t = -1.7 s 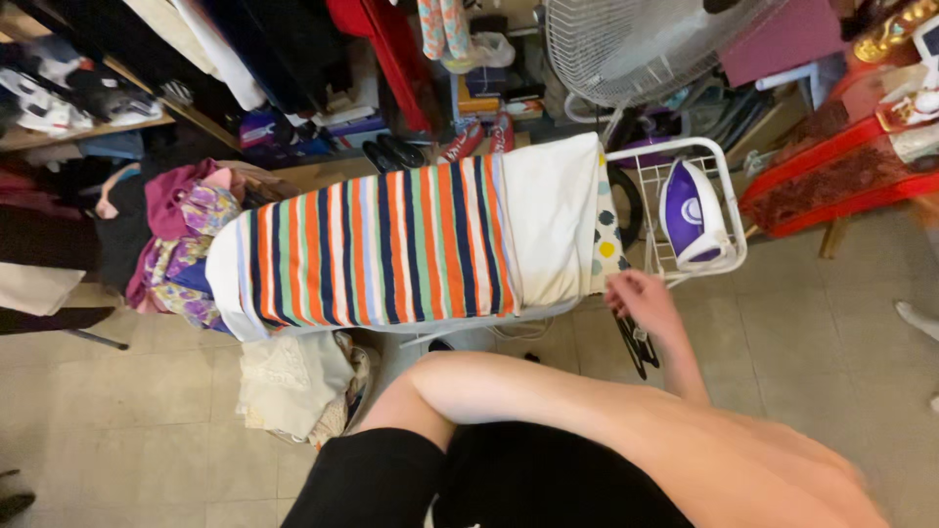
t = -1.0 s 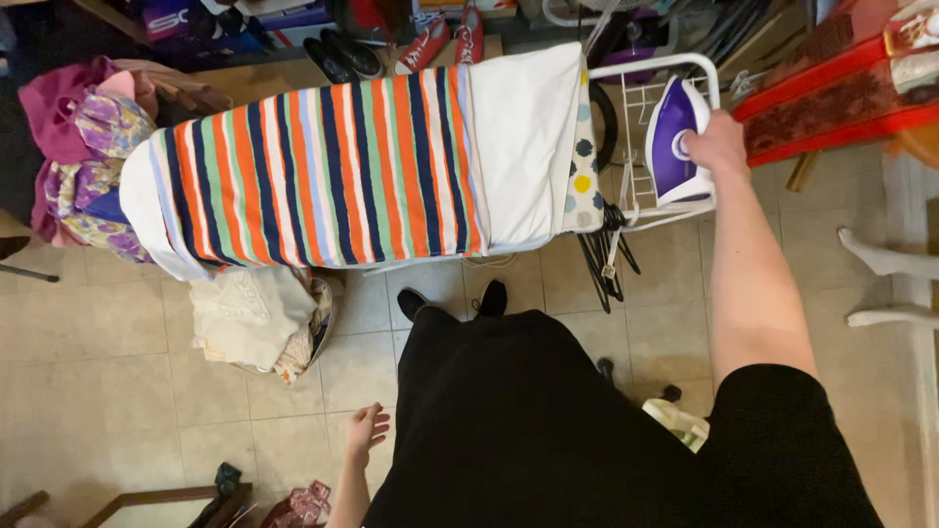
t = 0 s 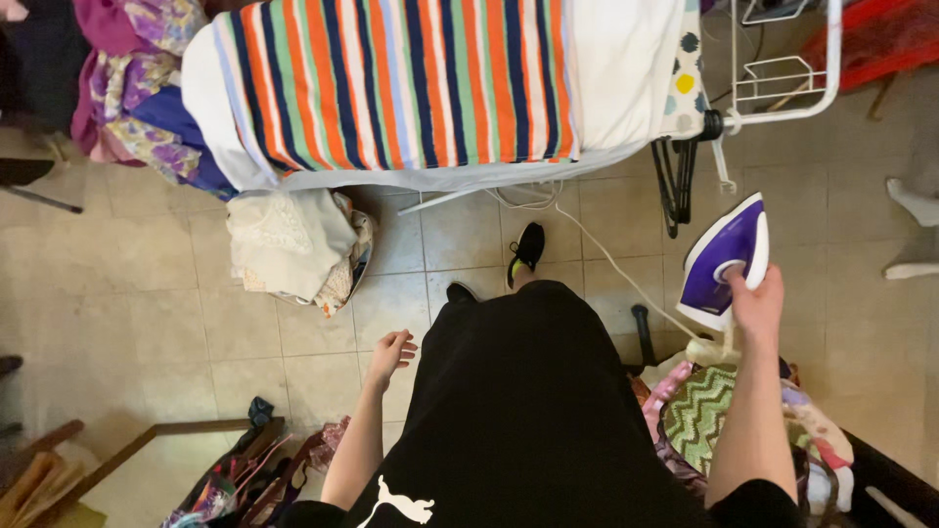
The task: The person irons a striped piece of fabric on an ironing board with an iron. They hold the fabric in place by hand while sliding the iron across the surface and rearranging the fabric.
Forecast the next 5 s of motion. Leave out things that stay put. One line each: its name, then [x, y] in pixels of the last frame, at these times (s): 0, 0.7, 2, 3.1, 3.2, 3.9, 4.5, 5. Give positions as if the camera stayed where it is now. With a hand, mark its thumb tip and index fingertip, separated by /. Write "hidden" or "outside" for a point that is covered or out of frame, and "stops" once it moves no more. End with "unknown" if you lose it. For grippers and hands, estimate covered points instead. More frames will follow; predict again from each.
purple and white iron: [726, 264] [572, 179] [412, 25] [384, 58] [380, 75] [374, 100] [403, 81] outside
multicolored striped fabric: [396, 85] [396, 85] [420, 84] [420, 81] [418, 83] [408, 73] stops
left hand: [405, 328]/[412, 338] [427, 240]/[432, 245] [234, 107]/[240, 131] [240, 111]/[246, 132] [238, 110]/[245, 132] [230, 103]/[224, 133] stops
right hand: [733, 271]/[744, 263] [582, 182]/[594, 187] [419, 16]/[444, 37] [391, 70]/[418, 66] [390, 91]/[409, 90] [383, 115]/[406, 110] [406, 85]/[424, 73] outside

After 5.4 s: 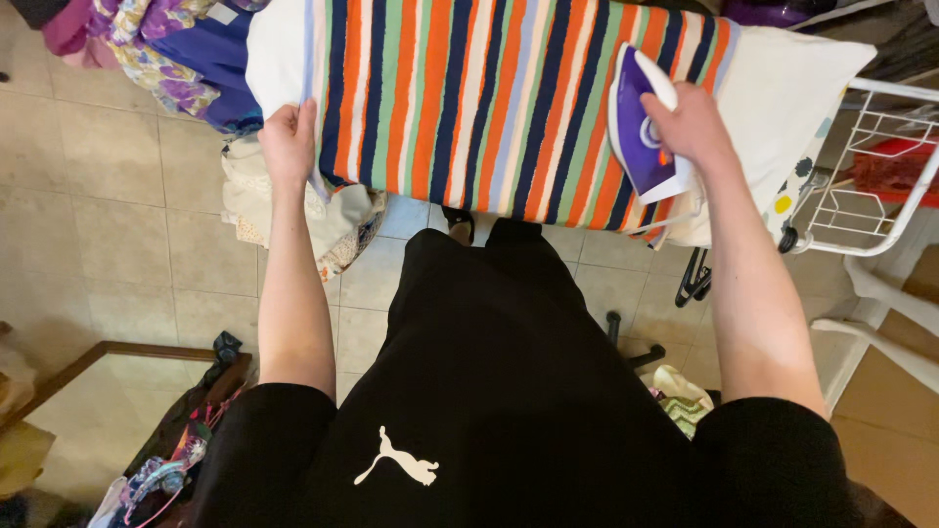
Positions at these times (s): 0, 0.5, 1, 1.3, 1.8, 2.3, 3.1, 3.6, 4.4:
purple and white iron: [646, 126] [596, 200] [633, 201] [702, 180] [699, 187] [704, 204] [702, 218] [712, 171] [734, 147]
multicolored striped fabric: [503, 106] [492, 103] [488, 102] [486, 102] [486, 103] [479, 95] [488, 95] [492, 90] [489, 99]
left hand: [310, 99]/[297, 136] [311, 101]/[310, 122] [300, 95]/[302, 117] [315, 96]/[301, 136] [315, 97]/[301, 137] [304, 95]/[302, 120] [311, 94]/[310, 120] [318, 94]/[310, 131] [308, 93]/[304, 131]
right hand: [645, 96]/[655, 104] [588, 184]/[607, 193] [631, 192]/[643, 153] [715, 164]/[739, 132] [713, 171]/[738, 140] [707, 190]/[726, 159] [709, 204]/[728, 175] [735, 147]/[756, 120] [752, 124]/[772, 93]

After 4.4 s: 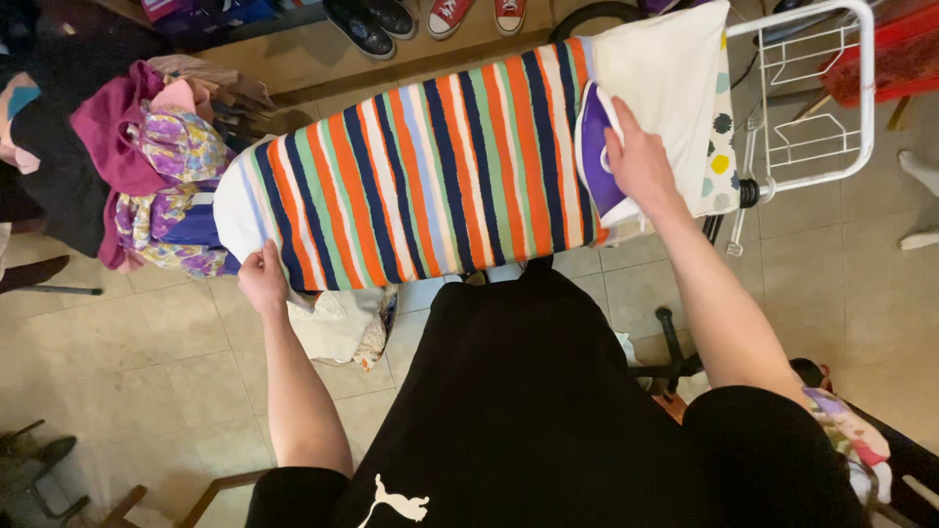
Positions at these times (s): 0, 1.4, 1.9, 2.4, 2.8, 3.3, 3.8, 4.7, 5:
purple and white iron: [603, 153] [588, 118] [582, 111] [569, 160] [580, 224] [598, 173] [596, 226] [617, 225] [597, 206]
left hand: [265, 240]/[272, 270] outside [484, 151]/[487, 157] [464, 247]/[476, 252] [436, 300]/[433, 299] [433, 271]/[437, 277] [452, 270]/[447, 286] [562, 262]/[553, 267] [563, 263]/[555, 268]
right hand: [604, 130]/[613, 96] [584, 100]/[594, 66] [581, 86]/[587, 51] [564, 139]/[564, 104] [577, 212]/[573, 179] [591, 152]/[598, 121] [592, 208]/[596, 175] [627, 211]/[631, 181] [591, 190]/[597, 160]

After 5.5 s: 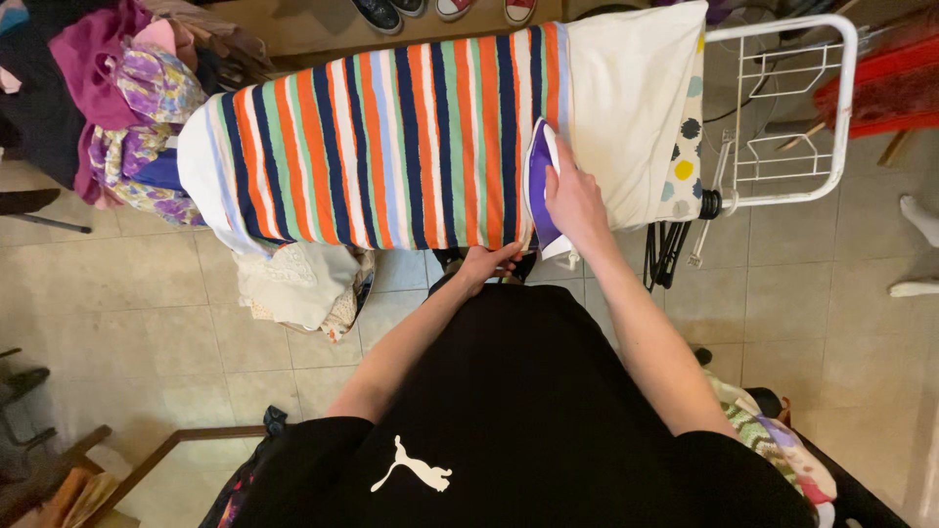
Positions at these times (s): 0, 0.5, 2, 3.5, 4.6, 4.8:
purple and white iron: [549, 188] [562, 170] [540, 292] [427, 199] [287, 222] [268, 205]
multicolored striped fabric: [386, 145] [391, 145] [386, 186] [321, 170] [301, 175] [304, 168]
left hand: [523, 244]/[516, 252] [522, 245]/[515, 252] [427, 269]/[431, 267] [245, 234]/[250, 236] [243, 201]/[243, 208] [238, 205]/[241, 209]
right hand: [537, 171]/[545, 139] [559, 152]/[572, 120] [534, 289]/[514, 253] [426, 171]/[437, 152] [263, 215]/[268, 190] [243, 191]/[248, 166]

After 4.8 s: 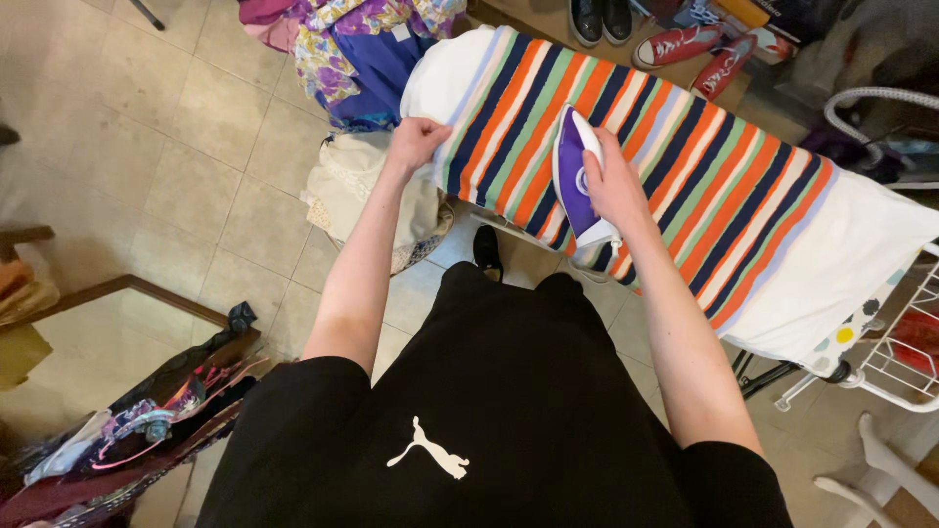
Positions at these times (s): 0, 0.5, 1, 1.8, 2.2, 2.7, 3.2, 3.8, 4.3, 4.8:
purple and white iron: [581, 177] [529, 173] [496, 194] [525, 113] [533, 89] [534, 99] [503, 174] [559, 131] [684, 138] [561, 186]
multicolored striped fabric: [628, 164] [627, 153] [614, 151] [605, 153] [601, 150] [603, 152] [619, 145] [628, 145] [625, 158] [632, 168]
left hand: [450, 130]/[445, 133] [453, 140]/[442, 146] [434, 173]/[429, 172] [430, 179]/[426, 180] [429, 179]/[420, 183] [429, 182]/[425, 183] [431, 180]/[430, 176] stops
right hand: [579, 154]/[584, 131] [523, 166]/[514, 140] [486, 194]/[467, 174] [517, 95]/[505, 74] [524, 58]/[517, 45] [527, 70]/[520, 51] [492, 176]/[476, 155] [545, 109]/[543, 81] [707, 102]/[713, 90] [573, 165]/[579, 145]

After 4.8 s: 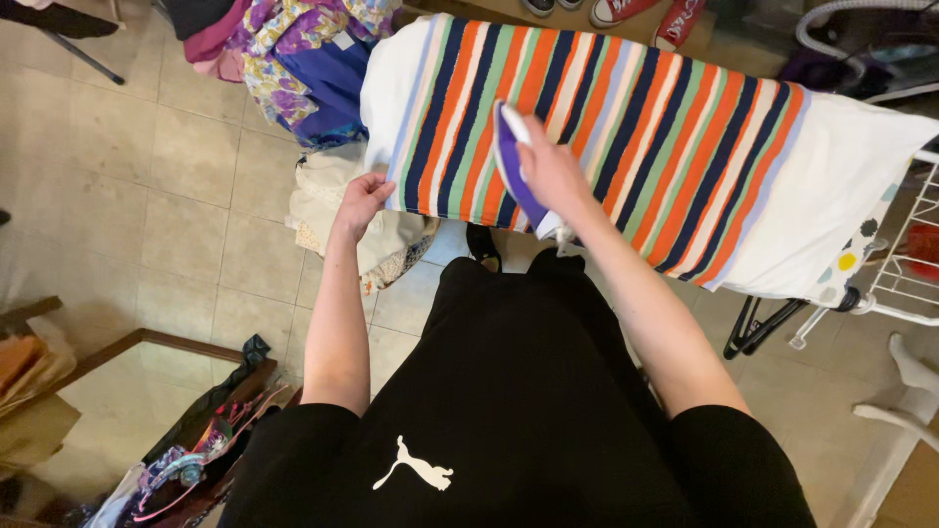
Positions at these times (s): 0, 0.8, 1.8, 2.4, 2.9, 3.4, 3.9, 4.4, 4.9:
purple and white iron: [521, 169] [712, 230] [751, 208] [713, 134] [596, 114] [505, 97] [456, 125] [443, 184] [475, 84]
right hand: [528, 146]/[531, 123] [727, 200]/[747, 183] [785, 179]/[798, 166] [745, 93]/[746, 81] [607, 74]/[610, 54] [502, 54]/[505, 38] [441, 101]/[434, 78] [429, 193]/[410, 174] [452, 73]/[440, 46]

